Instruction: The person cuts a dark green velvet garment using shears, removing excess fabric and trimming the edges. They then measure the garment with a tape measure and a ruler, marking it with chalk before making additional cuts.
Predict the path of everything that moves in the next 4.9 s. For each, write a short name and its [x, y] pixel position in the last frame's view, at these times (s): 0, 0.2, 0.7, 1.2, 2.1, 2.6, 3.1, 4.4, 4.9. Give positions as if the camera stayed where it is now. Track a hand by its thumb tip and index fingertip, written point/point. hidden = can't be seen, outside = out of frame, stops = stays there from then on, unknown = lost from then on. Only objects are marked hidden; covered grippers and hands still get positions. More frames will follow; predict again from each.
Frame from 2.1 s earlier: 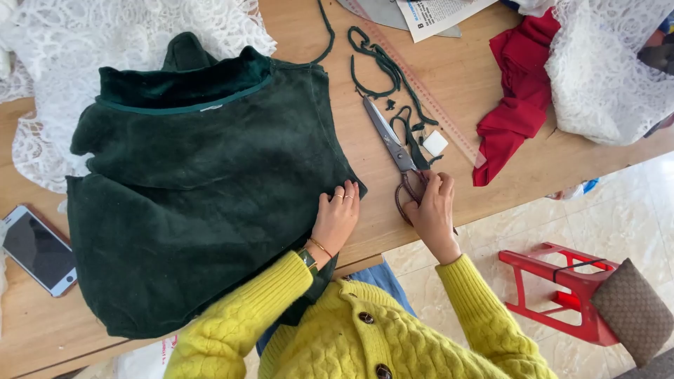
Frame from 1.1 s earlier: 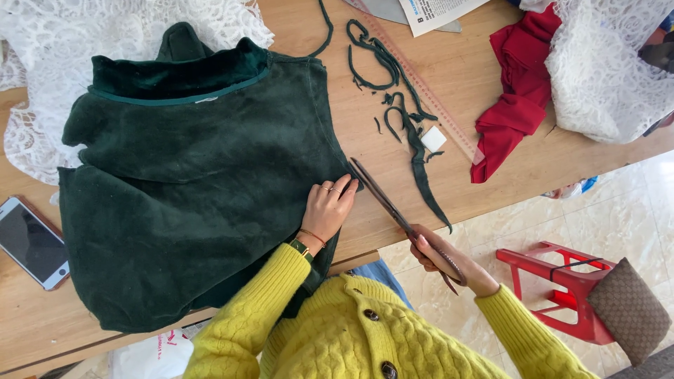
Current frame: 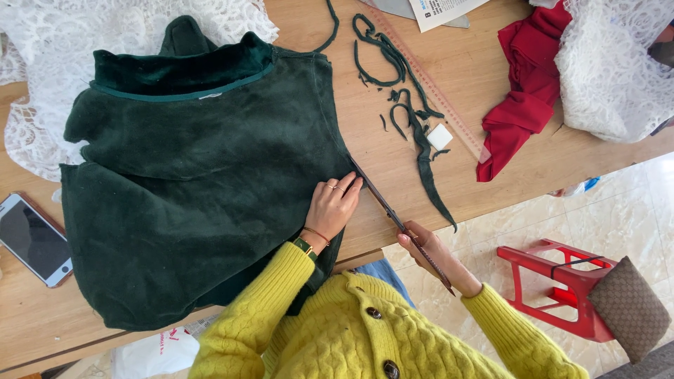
large metal tailor's shears: [398, 221] [398, 222] [382, 203] [381, 205] [369, 196] [362, 186] [358, 180] [353, 171] [362, 213]
dark green velvet garment: [200, 181] [199, 182] [200, 182] [201, 184] [199, 184] [199, 185] [201, 185] [207, 182] [207, 199]
left hand: [356, 190]/[361, 181] [355, 189]/[359, 183] [353, 191]/[358, 185] [353, 191]/[359, 184] [351, 195]/[357, 190] [350, 199]/[356, 197] [348, 198]/[356, 197] [271, 60]/[231, 61] [264, 113]/[248, 124]
right hand: [397, 233]/[396, 233] [398, 234]/[395, 234] [385, 217]/[379, 210] [387, 216]/[378, 216] [372, 205]/[362, 204] [363, 191]/[353, 195] [360, 182]/[350, 192] [342, 190]/[351, 178] [347, 247]/[365, 220]

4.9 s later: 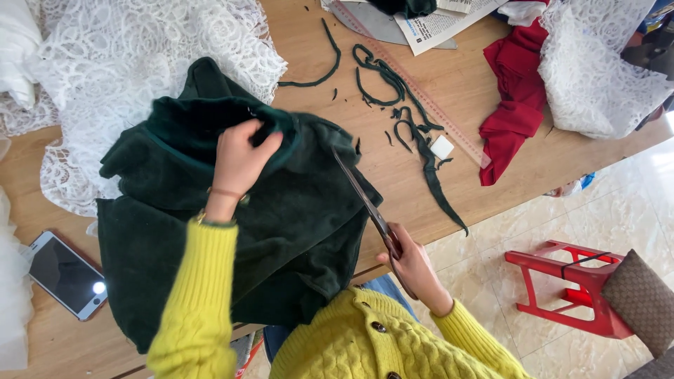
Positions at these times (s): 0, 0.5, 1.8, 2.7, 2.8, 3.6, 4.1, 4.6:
large metal tailor's shears: [379, 222] [400, 265] [388, 267] [374, 253] [375, 255] [377, 273] [374, 279] [374, 280]
dark green velvet garment: [232, 221] [231, 241] stops
left hand: [286, 136]/[270, 147] [311, 200]/[313, 197] [324, 190]/[314, 179] [338, 213]/[335, 200] [338, 213]/[334, 198] [333, 214]/[323, 209] stops
right hand: [369, 256]/[382, 229] [405, 304]/[404, 273] [395, 295]/[383, 283] [380, 276]/[363, 245] [381, 277]/[363, 246] [375, 303]/[376, 276] [381, 304]/[358, 288] [376, 298]/[360, 293]

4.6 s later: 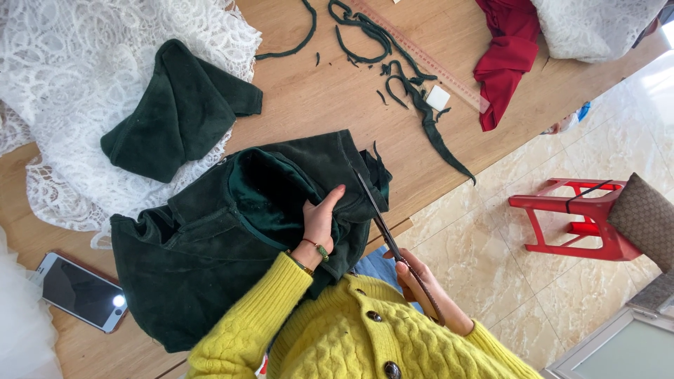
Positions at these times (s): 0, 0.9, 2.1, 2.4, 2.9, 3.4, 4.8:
large metal tailor's shears: [393, 245] [387, 233] [386, 229] [382, 225] [378, 222] [419, 166] [405, 117]
dark green velvet garment: [238, 235] [237, 236] [239, 237] [239, 236] [239, 237] [237, 239] [76, 80]
left hand: [342, 187]/[327, 184] [350, 195]/[338, 187] [360, 197]/[345, 186] [360, 197]/[345, 186] [360, 197]/[344, 187] [330, 175]/[322, 182] outside
right hand: [398, 263]/[380, 261] [396, 255]/[376, 252] [390, 243]/[377, 242] [389, 236]/[371, 239] [382, 231]/[368, 239] [406, 192]/[426, 179] unknown

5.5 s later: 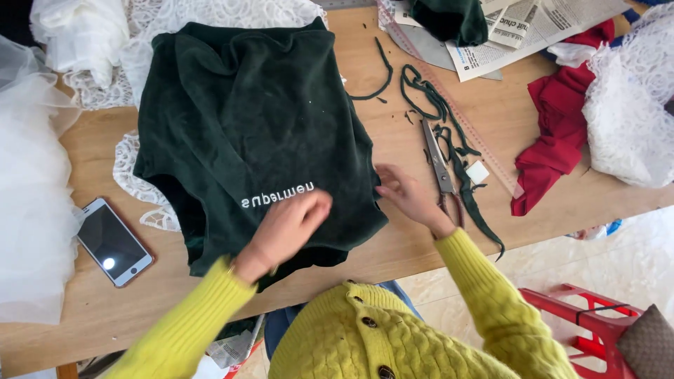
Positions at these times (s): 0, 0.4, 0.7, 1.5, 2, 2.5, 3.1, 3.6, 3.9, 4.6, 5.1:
large metal tailor's shears: [443, 177] [443, 177] [443, 177] [443, 177] [443, 177] [442, 182] [464, 237] [429, 254] [413, 230] [407, 223] [404, 222]
dark green velvet garment: [256, 147] [255, 132] [259, 145] [261, 164] [270, 132] [282, 132] [276, 136] [277, 136] [276, 133] [270, 131] [273, 123]
left hand: [325, 209]/[333, 204] [366, 147]/[374, 151] [369, 142]/[368, 132] [341, 162]/[354, 142] [394, 131]/[413, 112] [404, 221]/[407, 188] [390, 212]/[399, 195] [389, 209]/[393, 203] [386, 207]/[391, 206] [383, 205]/[389, 206] [396, 163]/[400, 154]
right hand: [375, 191]/[375, 168] [367, 197]/[377, 162] [389, 192]/[397, 169] [352, 250]/[345, 242] [424, 190]/[433, 190] [450, 231]/[457, 207] [458, 267]/[462, 246] [436, 265]/[421, 250] [415, 231]/[406, 221] [402, 221]/[399, 215] [400, 226]/[395, 221]

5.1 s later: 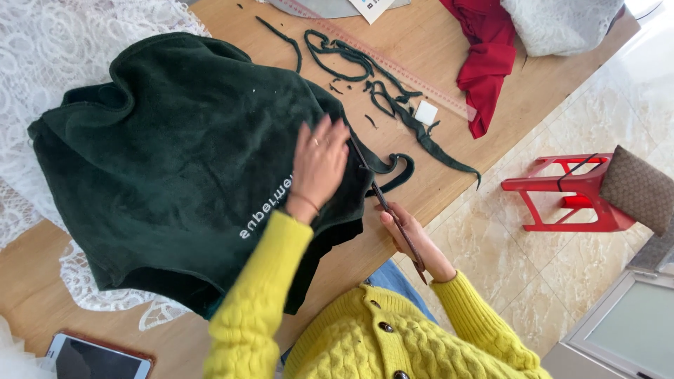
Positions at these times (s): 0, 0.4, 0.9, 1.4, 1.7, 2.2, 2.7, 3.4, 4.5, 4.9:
large metal tailor's shears: [382, 200] [375, 194] [373, 189] [374, 192] [375, 192] [370, 190] [366, 183] [362, 177] [422, 186] [428, 170]
dark green velvet garment: [200, 171] [201, 172] [200, 173] [201, 172] [201, 171] [200, 171] [199, 170] [199, 170] [205, 185] [223, 183]
left hand: [348, 149]/[347, 137] [333, 129]/[337, 107] [329, 135]/[336, 105] [326, 136]/[335, 105] [325, 136]/[335, 105] [326, 136]/[331, 103] [325, 135]/[332, 102] [326, 135]/[333, 102] [360, 164]/[335, 141] [305, 166]/[302, 167]
right hand: [380, 210]/[373, 204] [369, 204]/[362, 200] [368, 198]/[365, 200] [365, 200]/[367, 201] [366, 206]/[373, 206] [366, 199]/[365, 208] [359, 187]/[364, 197] [356, 179]/[360, 195] [427, 199]/[409, 206] [434, 178]/[411, 196]

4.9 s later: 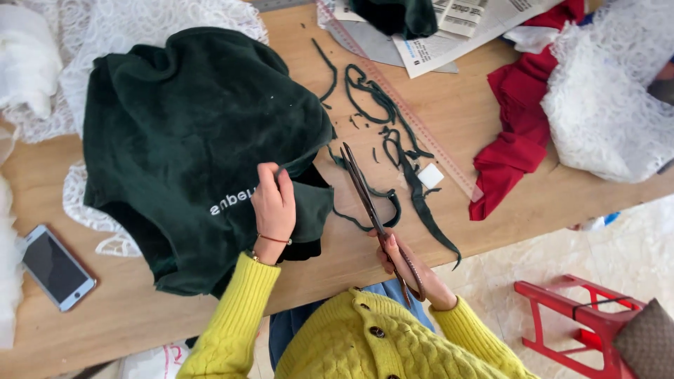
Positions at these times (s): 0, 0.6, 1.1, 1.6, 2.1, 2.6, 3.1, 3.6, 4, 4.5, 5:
large metal tailor's shears: [376, 221] [379, 225] [269, 140] [285, 125] [278, 164] [287, 150] [287, 151] [321, 205] [363, 227] [355, 230] [342, 224]
dark green velvet garment: [205, 158] [190, 164] [188, 176] [176, 185] [183, 178] [175, 187] [180, 185] [186, 179] [183, 185] stops
left hand: [284, 173]/[283, 174] [214, 229]/[218, 229] [233, 231]/[216, 238] [112, 250]/[112, 242] [146, 245]/[129, 229] [186, 233]/[177, 212] [256, 218]/[244, 208] [239, 210]/[247, 199] [234, 218]/[257, 212] [221, 225]/[252, 203] [257, 227]/[260, 211]
right hand: [391, 233]/[369, 242] [388, 250]/[380, 233] [276, 166]/[287, 151] [294, 174]/[297, 152] [280, 191]/[283, 178] [291, 186]/[293, 171] [296, 185]/[295, 170] [340, 225]/[333, 220] [390, 235]/[376, 245] [384, 244]/[377, 247] [365, 237]/[346, 234]

